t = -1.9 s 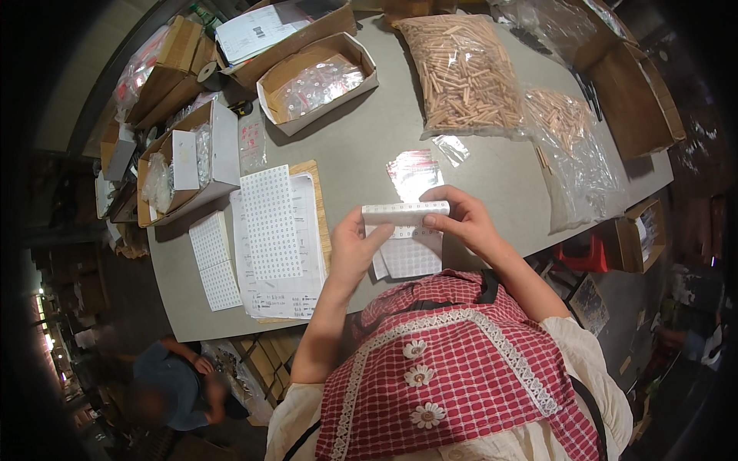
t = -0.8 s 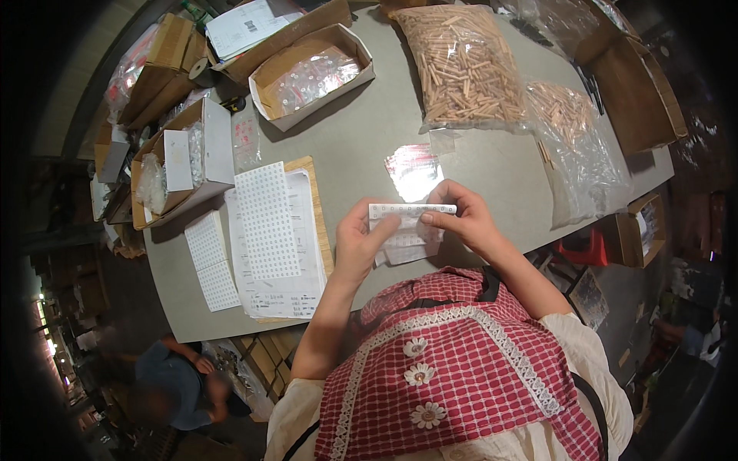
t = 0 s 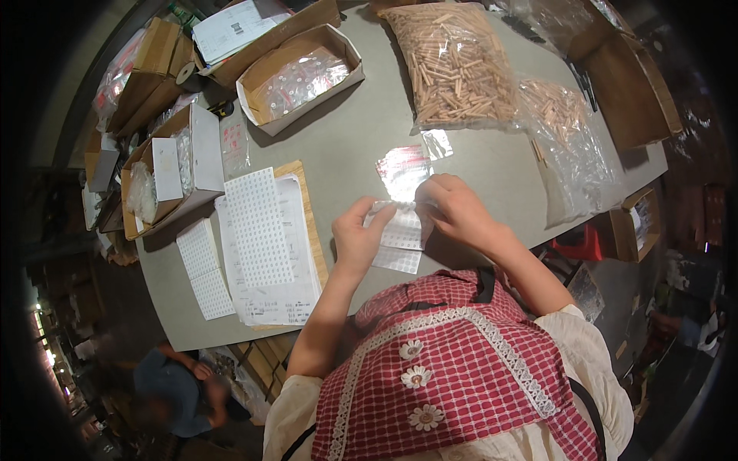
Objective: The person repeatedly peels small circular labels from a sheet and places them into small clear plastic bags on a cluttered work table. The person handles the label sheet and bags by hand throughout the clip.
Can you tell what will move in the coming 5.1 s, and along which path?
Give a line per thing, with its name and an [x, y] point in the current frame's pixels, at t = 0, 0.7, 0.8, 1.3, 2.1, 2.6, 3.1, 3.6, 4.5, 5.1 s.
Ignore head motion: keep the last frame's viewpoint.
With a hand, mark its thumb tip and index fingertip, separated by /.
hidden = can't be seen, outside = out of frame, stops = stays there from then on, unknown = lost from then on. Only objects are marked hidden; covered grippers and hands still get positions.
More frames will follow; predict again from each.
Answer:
folded white sheet of round labels: [398, 224] [397, 216] [398, 216] [398, 215] [395, 212] [400, 209] [392, 208] [389, 213] stops
small clear zip bag: [437, 143] [437, 143] [437, 143] [384, 132] [429, 144] [331, 72] hidden hidden hidden hidden
left hand: [390, 210]/[385, 206] [380, 199]/[379, 198] [380, 199]/[380, 197] [381, 200]/[380, 200] [377, 197]/[376, 199] [377, 196]/[378, 192] [376, 199]/[374, 203] [372, 200]/[368, 206] [374, 198]/[373, 201] [372, 197]/[371, 199]
right hand: [428, 211]/[420, 198] [443, 141]/[446, 133] [444, 139]/[448, 132] [397, 131]/[395, 120] [452, 151]/[455, 140] [365, 78]/[374, 76] [393, 186]/[386, 177] [393, 199]/[382, 189] [439, 171]/[441, 170] [457, 160]/[463, 149]

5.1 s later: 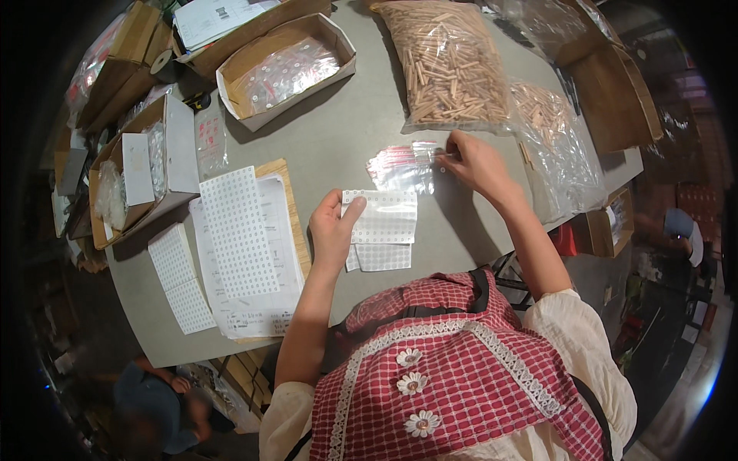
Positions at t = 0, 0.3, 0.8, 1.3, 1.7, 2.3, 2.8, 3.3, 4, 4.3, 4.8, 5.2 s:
folded white sheet of round labels: [382, 217] [382, 215] [382, 216] [380, 215] [381, 216] [389, 212] [384, 219] [387, 223] [396, 224] stops
small clear zip bag: [428, 159] [426, 154] [453, 154] [441, 157] [434, 156] [303, 65] hidden hidden hidden hidden hidden hidden
small clear zip bag: hidden hidden hidden hidden hidden hidden hidden hidden [408, 169] [433, 170] [438, 169] [468, 166]
right hand: [446, 161]/[452, 150] [430, 158]/[433, 151] [433, 178]/[425, 164] [446, 173]/[454, 142] [445, 168]/[442, 159] [324, 64]/[311, 55] [377, 194]/[369, 183] [374, 206]/[366, 195] [417, 175]/[423, 168] [445, 168]/[456, 162] [439, 167]/[446, 159] [408, 169]/[406, 156]

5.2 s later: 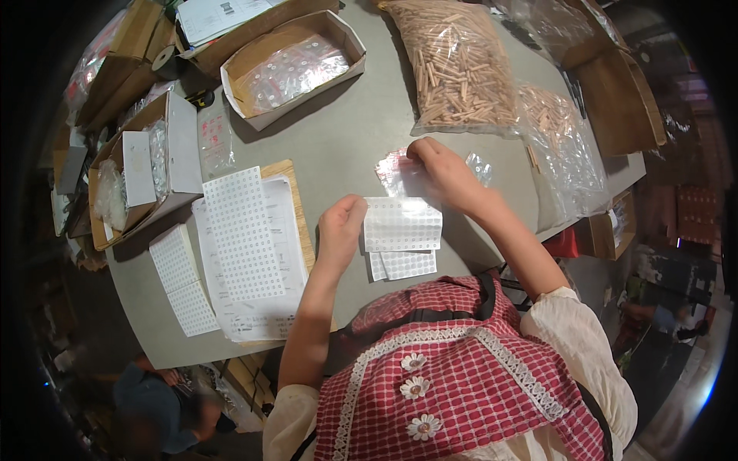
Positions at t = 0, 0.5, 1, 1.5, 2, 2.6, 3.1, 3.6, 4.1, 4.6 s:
small clear zip bag: [476, 169] [465, 166] [452, 164] [325, 59] hidden hidden hidden hidden hidden hidden
small clear zip bag: hidden hidden hidden hidden hidden hidden hidden [433, 149] [442, 153] [450, 157]
small clear zip bag: hidden hidden hidden [413, 139] [413, 139] [413, 139] [413, 139] [414, 144] [414, 147] [387, 135]
left hand: [361, 201]/[369, 212] [362, 202]/[369, 211] [360, 203]/[366, 213] [366, 204]/[374, 209] [354, 204]/[361, 204] [378, 222]/[377, 219] [373, 213]/[373, 210] stops
right hand: [416, 171]/[414, 158] [478, 169]/[486, 147] [462, 173]/[460, 162] [342, 58]/[338, 47] [418, 197]/[417, 189] [426, 212]/[425, 205] [422, 195]/[418, 184] [444, 154]/[456, 151] [428, 149]/[431, 138] [471, 163]/[477, 148]

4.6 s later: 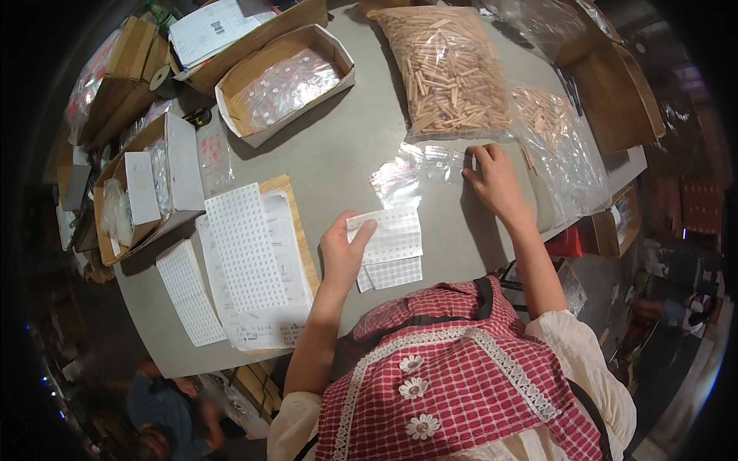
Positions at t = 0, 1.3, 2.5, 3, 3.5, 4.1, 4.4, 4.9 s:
folded white sheet of round labels: hidden [387, 232] [376, 242] [383, 248] [388, 241] stops
small clear zip bag: [411, 157] [411, 157] [411, 157] [411, 157] [411, 157] [385, 148] [329, 71] hidden
right hand: [466, 168]/[471, 153] [405, 201]/[399, 186] [402, 222]/[403, 209] [394, 243]/[395, 237] [394, 156]/[398, 152] [398, 141]/[402, 124] [340, 70]/[352, 68] [425, 216]/[419, 176]

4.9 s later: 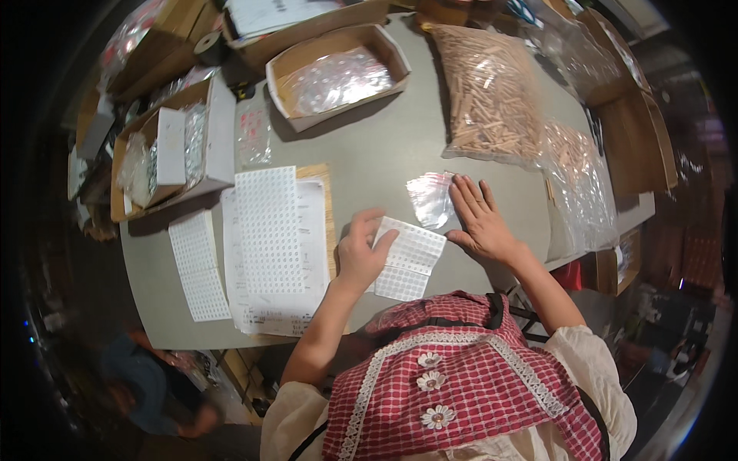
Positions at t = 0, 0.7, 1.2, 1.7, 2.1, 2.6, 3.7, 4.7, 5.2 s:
folded white sheet of round labels: [411, 245] [436, 256] [438, 258] [438, 248] [439, 249] [436, 248] [433, 252] [434, 248] [423, 253]
small clear zip bag: hidden hidden hidden [490, 203] [498, 201] [497, 202] [518, 202] stops
left hand: [391, 235]/[378, 215] [417, 237]/[411, 244] [422, 232]/[417, 240] [410, 225]/[407, 229] [410, 224]/[408, 235] [414, 226]/[413, 232] [415, 231]/[408, 238] [411, 228]/[408, 225] [417, 235]/[418, 232]
right hand: [449, 228]/[449, 189] [445, 241]/[445, 232] [442, 240]/[442, 228] [480, 206]/[483, 203] [495, 198]/[502, 193] [485, 200]/[490, 194] [445, 240]/[445, 227] [466, 185]/[475, 179] [443, 253]/[444, 244]

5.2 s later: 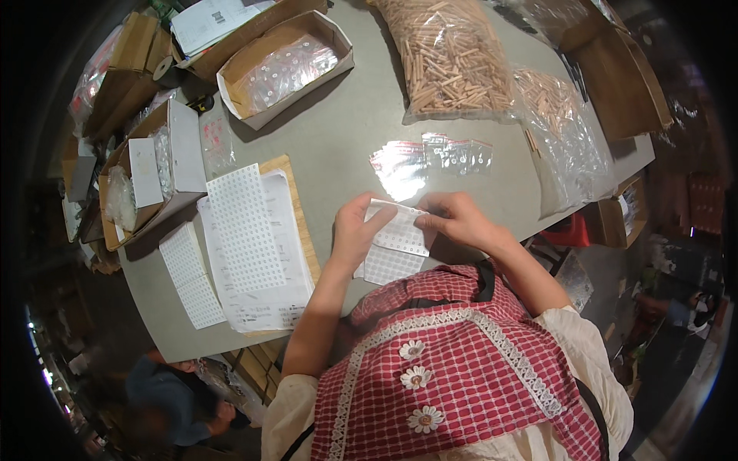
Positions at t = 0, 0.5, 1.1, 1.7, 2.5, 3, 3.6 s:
right hand: [420, 224]/[422, 215] [421, 221]/[419, 206] [444, 159]/[450, 152] [440, 165]/[446, 159] [424, 173]/[425, 166] [429, 156]/[433, 148] [432, 199]/[433, 187]

